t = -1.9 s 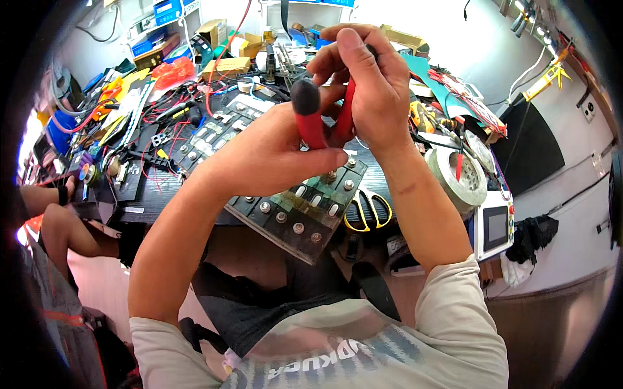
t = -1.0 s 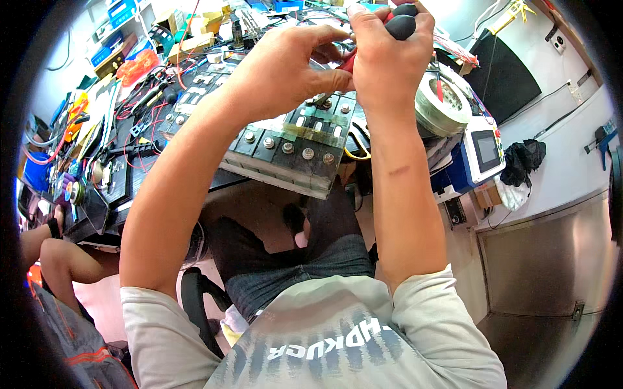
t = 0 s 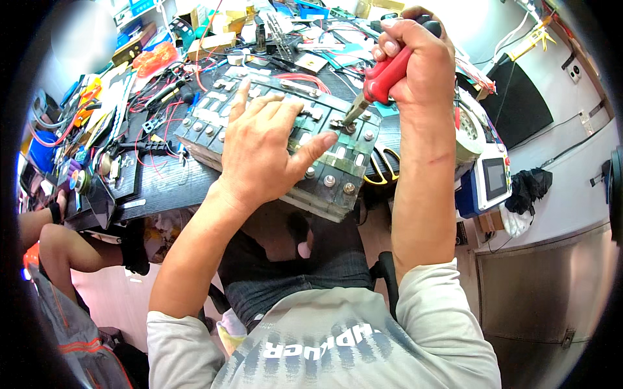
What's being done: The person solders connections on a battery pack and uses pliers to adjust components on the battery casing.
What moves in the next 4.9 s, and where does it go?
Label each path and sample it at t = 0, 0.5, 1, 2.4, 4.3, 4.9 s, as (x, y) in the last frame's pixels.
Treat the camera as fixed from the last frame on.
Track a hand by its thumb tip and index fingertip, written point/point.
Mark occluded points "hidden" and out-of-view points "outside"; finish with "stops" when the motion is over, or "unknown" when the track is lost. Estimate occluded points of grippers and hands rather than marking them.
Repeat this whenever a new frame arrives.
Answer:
red-handled pliers: (380, 84) (337, 70) (392, 66) (411, 93) (356, 75) (372, 79)
left hand: (328, 138)/(300, 107) (331, 155)/(296, 109) (328, 151)/(300, 115) (344, 126)/(341, 121) (266, 126)/(270, 119) (266, 127)/(272, 120)
right hand: (392, 22)/(399, 11) (293, 26)/(293, 10) (411, 10)/outside (443, 44)/(443, 13) (370, 19)/outside (410, 32)/outside

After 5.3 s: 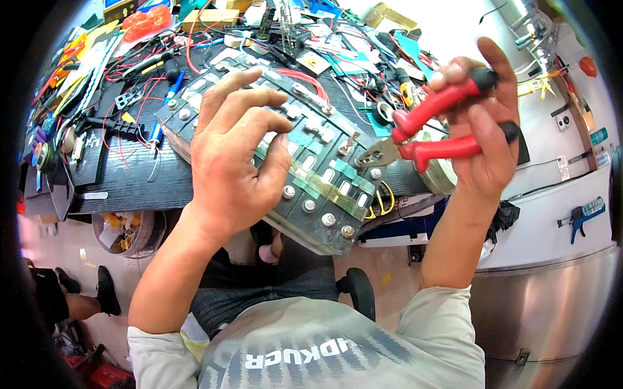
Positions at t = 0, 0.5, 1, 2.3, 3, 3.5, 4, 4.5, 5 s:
red-handled pliers: (423, 129) (426, 135) (415, 113) (144, 61) (444, 142) (422, 125) (414, 138) (538, 112) (435, 134)
left hand: (272, 137)/(279, 129) (273, 137)/(280, 131) (270, 137)/(279, 130) (109, 240)/(120, 223) (125, 224)/(122, 220) (192, 251)/(193, 228) (283, 213)/(307, 137) (293, 214)/(317, 122) (290, 208)/(309, 124)
right hand: (483, 118)/(475, 38) (480, 134)/(475, 36) (458, 54)/(431, 14) unknown

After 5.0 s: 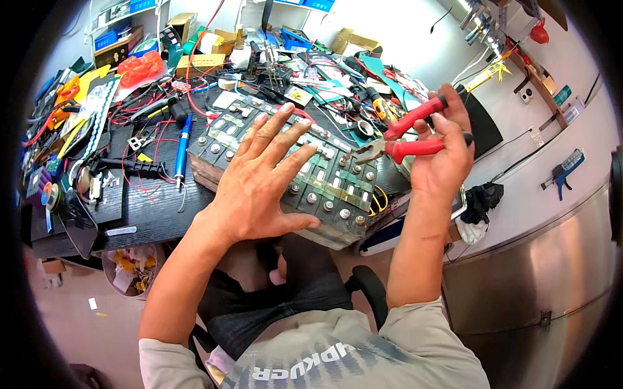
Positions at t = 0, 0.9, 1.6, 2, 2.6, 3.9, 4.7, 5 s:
red-handled pliers: (406, 136) (376, 119) (387, 127) (373, 119) (376, 115) (384, 128) (384, 120) (381, 116)
left hand: (308, 214)/(314, 146) (307, 220)/(314, 149) (308, 221)/(314, 150) (306, 220)/(313, 149) (308, 216)/(313, 146) (309, 216)/(316, 146) (306, 219)/(308, 154) (304, 220)/(305, 156)
right hand: (441, 115)/(446, 86) (390, 63)/(389, 58) (414, 82)/(421, 62) (382, 65)/(386, 48) (383, 58)/(386, 50) (392, 84)/(393, 70) (395, 81)/(380, 54) (400, 77)/(392, 47)

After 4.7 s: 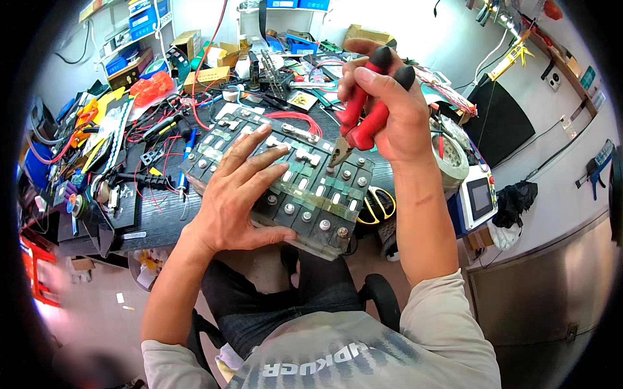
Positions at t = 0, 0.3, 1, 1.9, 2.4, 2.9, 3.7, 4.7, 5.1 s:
red-handled pliers: (363, 119) (366, 114) (337, 112) (345, 118) (422, 173) (417, 192) (289, 202) (367, 127) (354, 130)
small metal connector strip: (331, 168) (331, 168) (329, 166) (330, 168) (365, 165) (317, 214) (241, 255) hidden hidden
left hand: (293, 229)/(289, 163) (291, 229)/(288, 165) (294, 230)/(289, 164) (294, 232)/(283, 164) (295, 236)/(287, 161) (304, 245)/(304, 213) (194, 286)/(201, 274) (146, 276)/(147, 275) (189, 270)/(189, 271)
right hand: (364, 71)/(350, 45) (375, 66)/(372, 34) (338, 75)/(319, 31) (343, 84)/(336, 52) (492, 185)/(501, 148) (519, 179)/(510, 117) (333, 164)/(320, 53) (399, 98)/(410, 56) (368, 89)/(394, 63)

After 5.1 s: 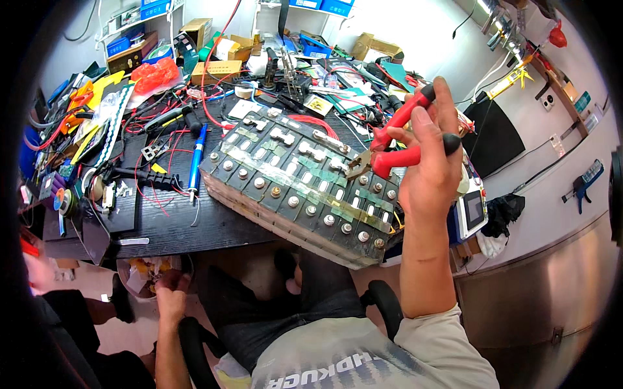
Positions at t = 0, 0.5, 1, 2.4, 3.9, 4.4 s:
red-handled pliers: (394, 146) (409, 126) (428, 120) (379, 117) (390, 134) (391, 134)
left hand: (186, 278)/(186, 279) (339, 261)/(342, 247) (337, 251)/(335, 249) stops
right hand: (421, 111)/(432, 85) (434, 74)/(450, 54) (465, 77)/(470, 44) (381, 63)/(379, 52) (418, 86)/(421, 59) (420, 80)/(427, 59)

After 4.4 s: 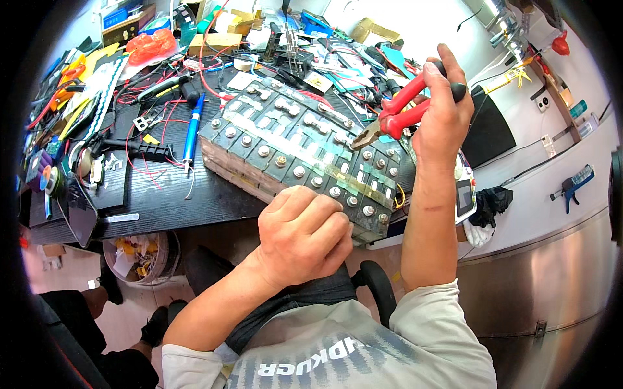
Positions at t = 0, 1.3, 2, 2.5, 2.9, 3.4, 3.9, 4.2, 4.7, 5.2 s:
red-handled pliers: (399, 114) (401, 113) (396, 112) (394, 114) (386, 105) (399, 109) (402, 120) (410, 125) (408, 124) (337, 98)
right hand: (434, 66)/(439, 48) (418, 64)/(426, 54) (416, 63)/(425, 52) (408, 59)/(423, 54) (383, 48)/(395, 37) (438, 73)/(439, 54) (441, 81)/(447, 59) (443, 93)/(459, 71) (431, 87)/(441, 79) (295, 68)/(297, 60)

